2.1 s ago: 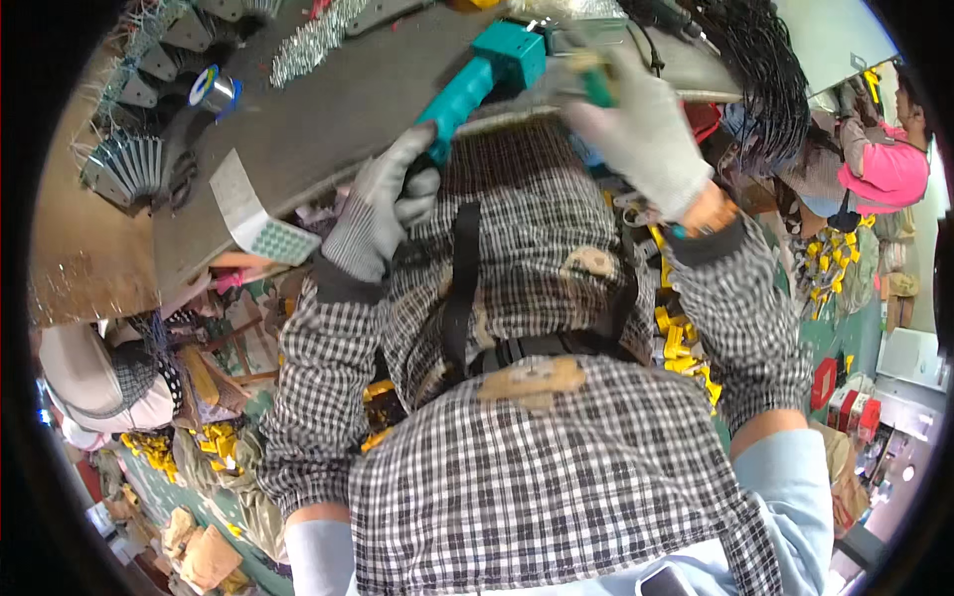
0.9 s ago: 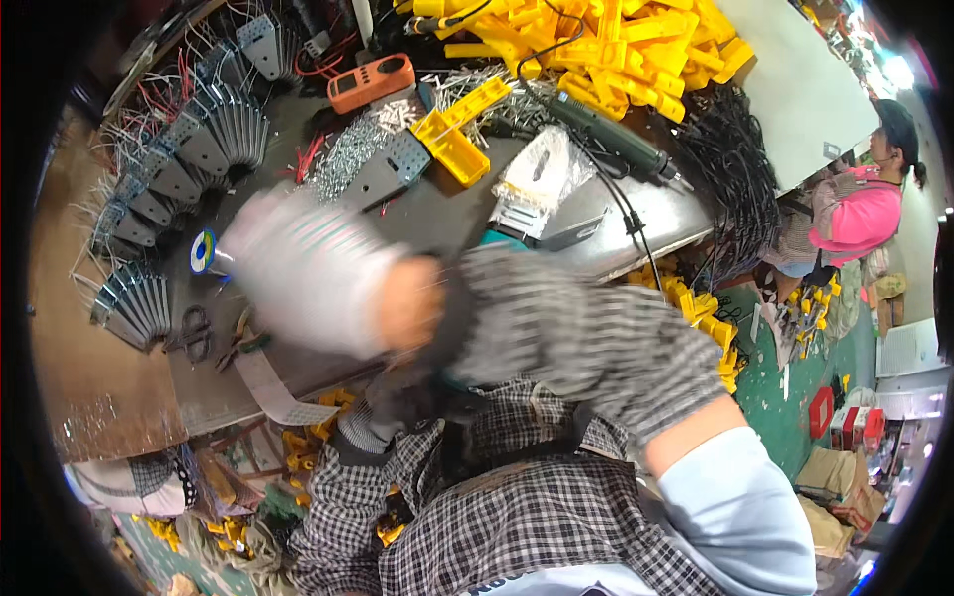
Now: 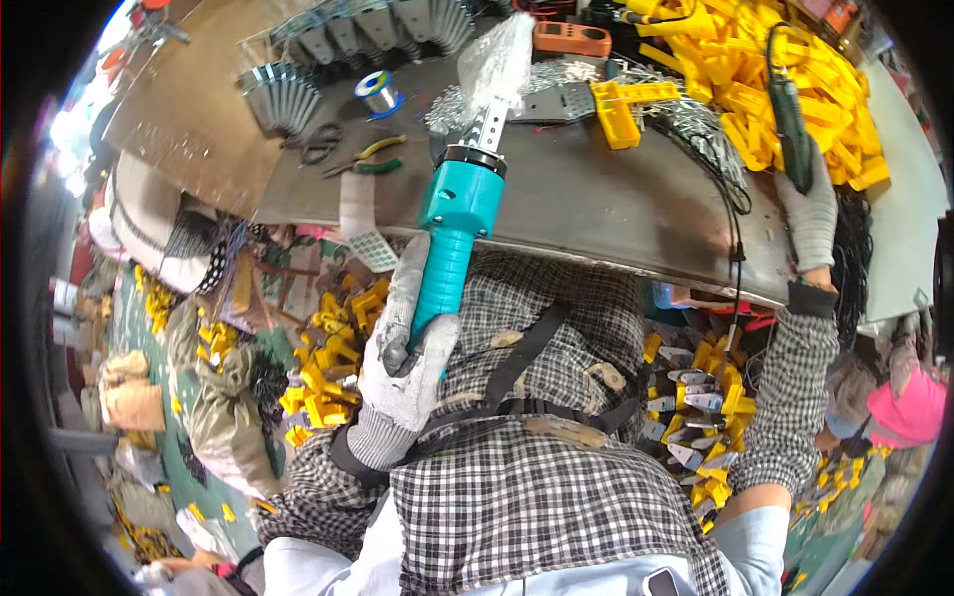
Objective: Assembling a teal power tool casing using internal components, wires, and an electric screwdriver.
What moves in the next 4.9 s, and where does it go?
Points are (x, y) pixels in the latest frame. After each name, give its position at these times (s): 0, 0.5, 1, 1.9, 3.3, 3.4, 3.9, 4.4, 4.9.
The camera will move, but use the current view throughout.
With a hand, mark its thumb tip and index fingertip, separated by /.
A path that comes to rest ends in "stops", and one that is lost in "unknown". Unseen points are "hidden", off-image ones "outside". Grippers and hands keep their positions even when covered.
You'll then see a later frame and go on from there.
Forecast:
teal power tool with bubble-wrapped metal plate: (464, 198) (583, 188) (609, 192) (577, 206) (577, 205) (578, 204) (585, 201) (588, 207) (603, 209)
dark green electric screwdriver: (792, 131) (847, 154) (898, 281) (797, 175) (792, 172) (790, 168) (712, 61) (703, 94) (715, 85)
left hand: (450, 319)/(421, 262) (598, 269)/(623, 245) (629, 241)/(646, 216) (651, 242)/(666, 206) (678, 247)/(679, 224) (677, 248)/(679, 221) (609, 232)/(599, 181) (615, 231)/(594, 190) (604, 245)/(598, 186)
right hand: (780, 171)/(806, 137) (825, 163)/(827, 147) (900, 271)/(892, 251) (785, 168)/(764, 144) (751, 150)/(761, 145) (753, 146)/(763, 142) (697, 52)/(673, 39) (629, 110)/(642, 93) (643, 93)/(650, 71)

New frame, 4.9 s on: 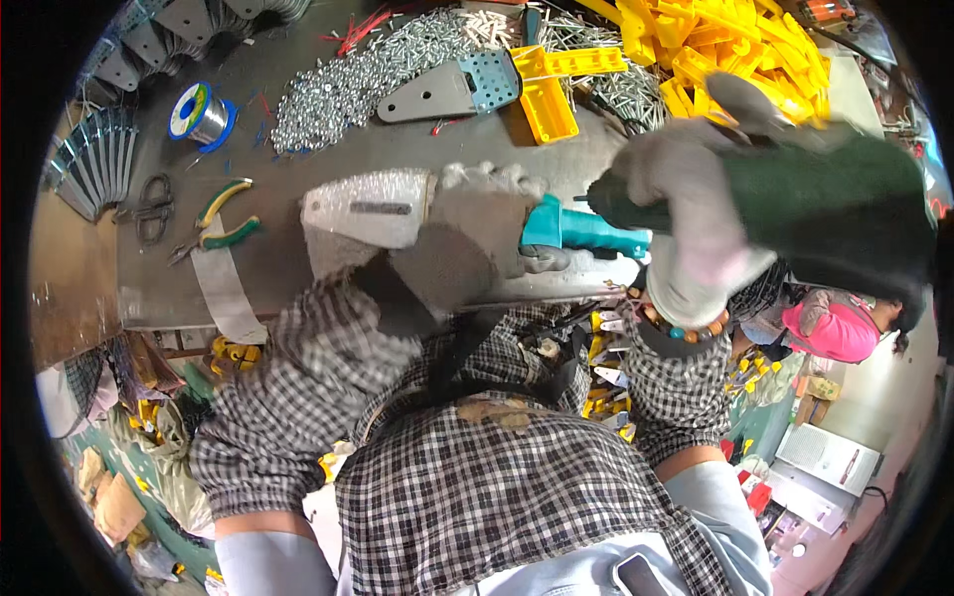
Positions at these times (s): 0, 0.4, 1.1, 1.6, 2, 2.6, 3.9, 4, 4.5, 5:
teal power tool with bubble-wrapped metal plate: (534, 223) (536, 218) (531, 211) (526, 208) (547, 204) (537, 197) (540, 225) (550, 245) (574, 311) (567, 309)
dark green electric screwdriver: (768, 201) (705, 215) (733, 239) (680, 202) (786, 224) (672, 203) (701, 218) stops
left hand: (539, 269)/(525, 191) (532, 262)/(515, 183) (499, 242)/(523, 164) (525, 233)/(523, 196) (556, 245)/(533, 176) (565, 229)/(568, 182) (581, 259)/(580, 215) (584, 280)/(579, 243) (584, 345)/(588, 284) (593, 337)/(591, 276)
right hand: (653, 157)/(671, 120) (603, 191)/(624, 162) (687, 216)/(652, 222) (620, 189)/(590, 147) (739, 182)/(702, 186) (636, 201)/(650, 168) (605, 256)/(614, 220) (612, 276)/(626, 236) (642, 342)/(641, 280) (630, 336)/(628, 282)

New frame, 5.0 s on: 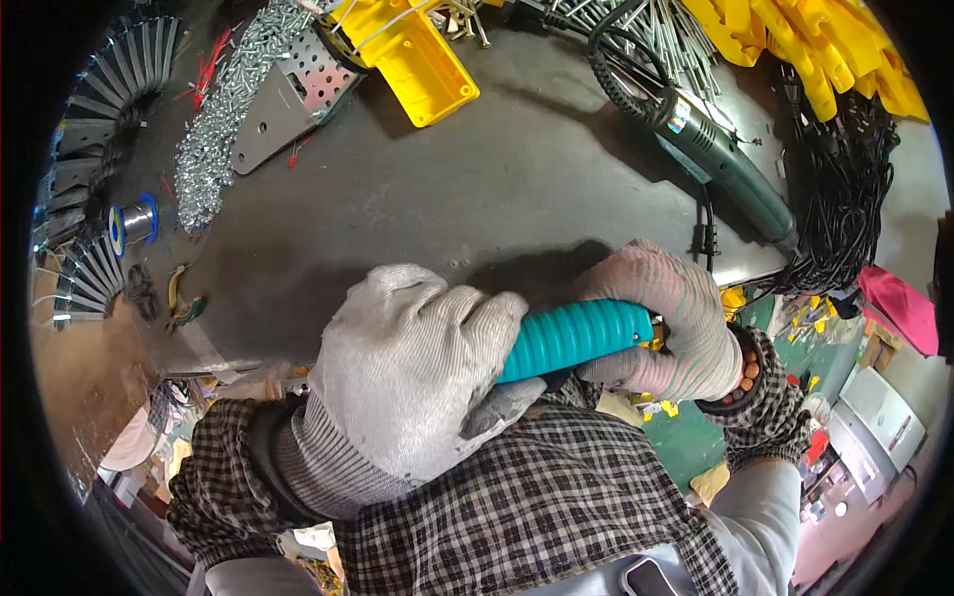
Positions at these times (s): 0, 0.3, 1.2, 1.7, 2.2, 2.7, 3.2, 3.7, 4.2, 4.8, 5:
teal power tool with bubble-wrapped metal plate: (477, 358) (452, 282) (444, 257) (437, 260) (451, 259) (449, 251) (452, 269) (452, 273) (434, 250) (447, 225) (431, 223)
dark green electric screwdriver: (726, 167) (726, 167) (873, 243) (839, 349) (831, 350) (830, 431) (867, 346) (805, 426) (839, 422) (852, 400) (844, 357)
left hand: (523, 388)/(508, 309) (535, 281)/(502, 246) (554, 227)/(507, 205) (551, 231)/(507, 209) (556, 226)/(511, 207) (559, 220)/(503, 204) (560, 236)/(520, 208) (552, 240)/(508, 222) (537, 255)/(511, 212) (553, 237)/(536, 194) (548, 231)/(526, 188)
right hand: (583, 380)/(585, 299) (655, 242)/(681, 165) unknown

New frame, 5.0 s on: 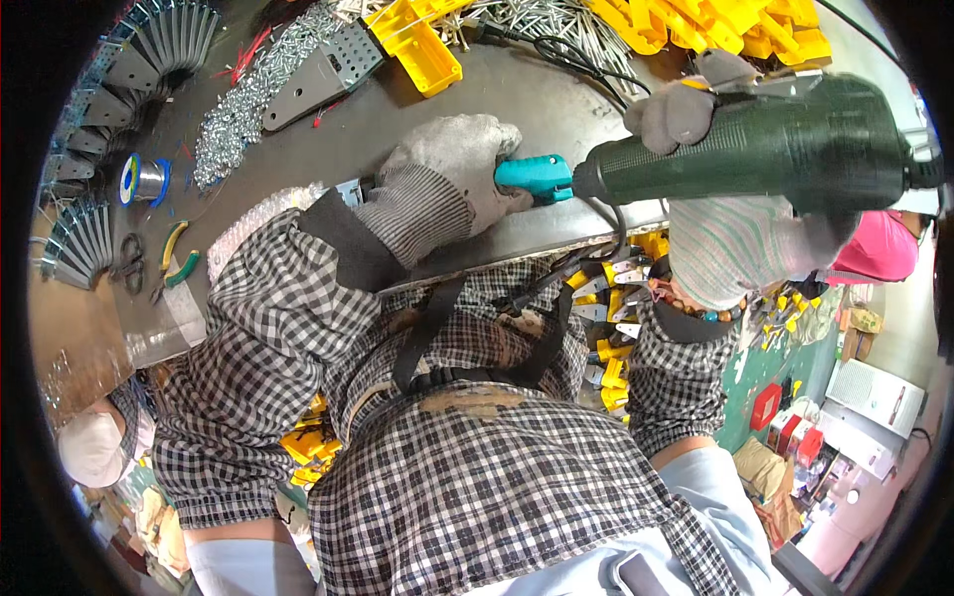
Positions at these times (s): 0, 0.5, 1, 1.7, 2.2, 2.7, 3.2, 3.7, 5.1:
teal power tool with bubble-wrapped metal plate: (417, 194) (434, 185) (420, 169) (426, 168) (434, 183) (442, 220) (442, 217) (456, 249) (430, 174)
dark green electric screwdriver: (745, 149) (699, 166) (609, 168) (711, 145) (744, 85) (748, 97) (786, 124) (784, 301) (749, 306)
left hand: (515, 198)/(495, 165) (517, 167)/(504, 144) (511, 145)/(497, 131) (510, 142)/(502, 110) (500, 142)/(479, 136) (500, 180)/(486, 160) (476, 198)/(461, 148) (441, 312)/(430, 214) (499, 169)/(485, 141)
right hand: (845, 222)/(727, 61) (681, 111)/(638, 82) (638, 54)/(628, 32) unknown

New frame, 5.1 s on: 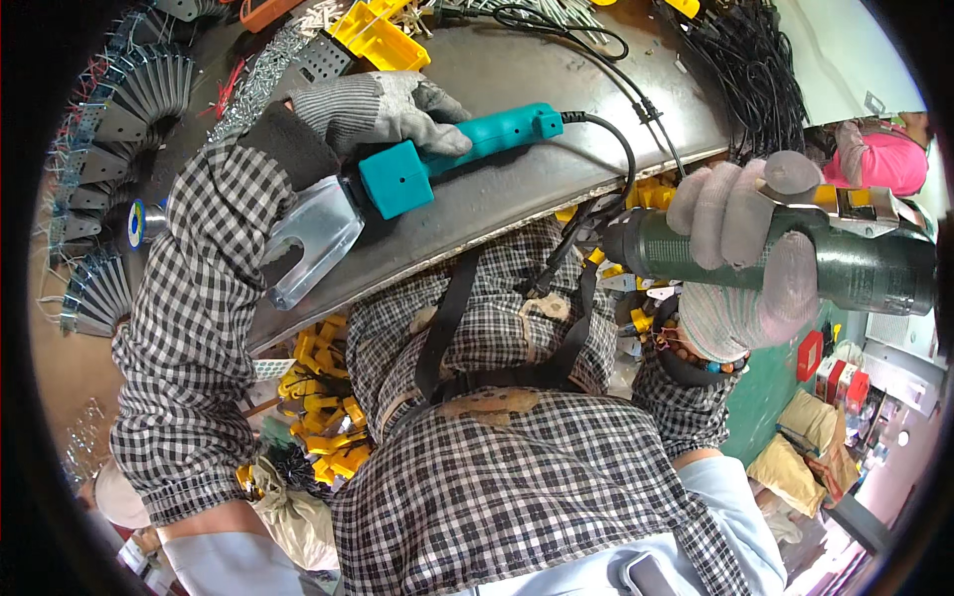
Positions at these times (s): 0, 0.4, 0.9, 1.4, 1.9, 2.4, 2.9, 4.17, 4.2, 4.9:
teal power tool with bubble-wrapped metal plate: (402, 173) (399, 175) (400, 176) (384, 192) (385, 192) (368, 179) (368, 197) (383, 204) (384, 203) (395, 205)
dark green electric screwdriver: (775, 253) (767, 264) (680, 34) (626, 73) stops
left hand: (468, 152)/(457, 128) (460, 140)/(455, 127) (455, 138)/(461, 137) (471, 152)/(478, 154) (455, 162)/(450, 159) (428, 184)/(421, 135) (432, 204)/(426, 140) (446, 213)/(427, 156) (446, 212)/(427, 157) (504, 252)/(497, 205)
right hand: (792, 264)/(772, 142) (783, 268)/(754, 147) (659, 58)/(674, 36) (536, 159)/(524, 102) (486, 189)/(473, 139) (468, 175)/(463, 125) (488, 184)/(485, 128) (477, 217)/(478, 144) (478, 218)/(478, 145) (491, 174)/(448, 130)

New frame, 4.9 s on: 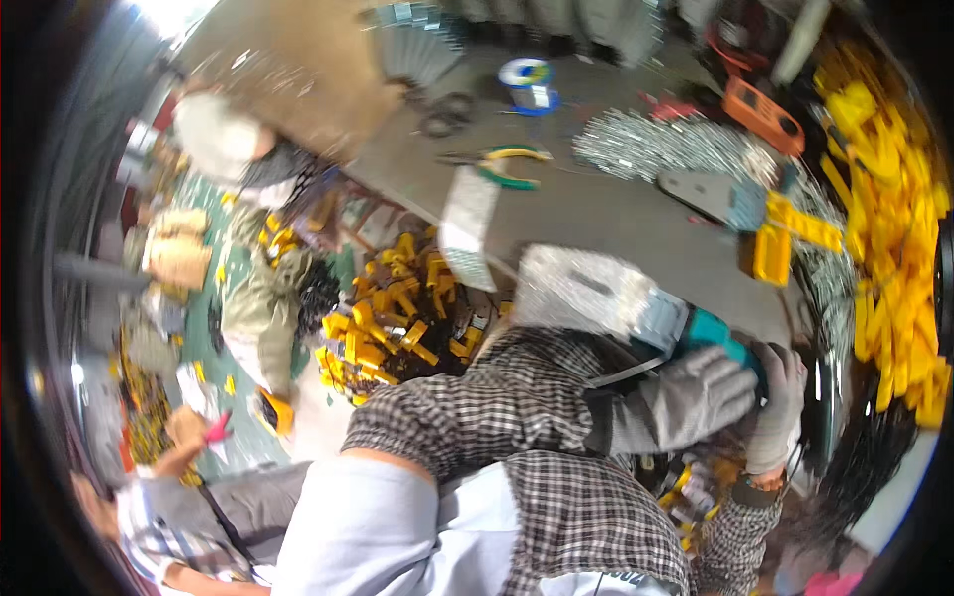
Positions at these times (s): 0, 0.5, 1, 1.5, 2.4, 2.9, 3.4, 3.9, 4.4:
teal power tool with bubble-wrapped metal plate: (704, 334) (730, 313) (706, 335) (697, 341) (699, 368) (722, 356) (711, 322) (703, 316) (701, 319)
dark green electric screwdriver: (828, 403) (828, 403) (828, 403) (828, 403) (828, 403) (828, 403) (874, 411) (874, 450) (868, 448)
left hand: (717, 421)/(744, 401) (511, 325)/(499, 289) (631, 351)/(638, 287) (713, 375)/(723, 341) (705, 401)/(738, 367) (728, 391)/(759, 357) (729, 375)/(756, 341) (749, 391)/(779, 366) (757, 394)/(768, 364)
right hand: (751, 381)/(764, 342) (763, 346)/(772, 314) (746, 360)/(750, 326) (731, 382)/(748, 349) (727, 420)/(759, 386) (735, 409)/(768, 382) (846, 427)/(880, 396) unknown

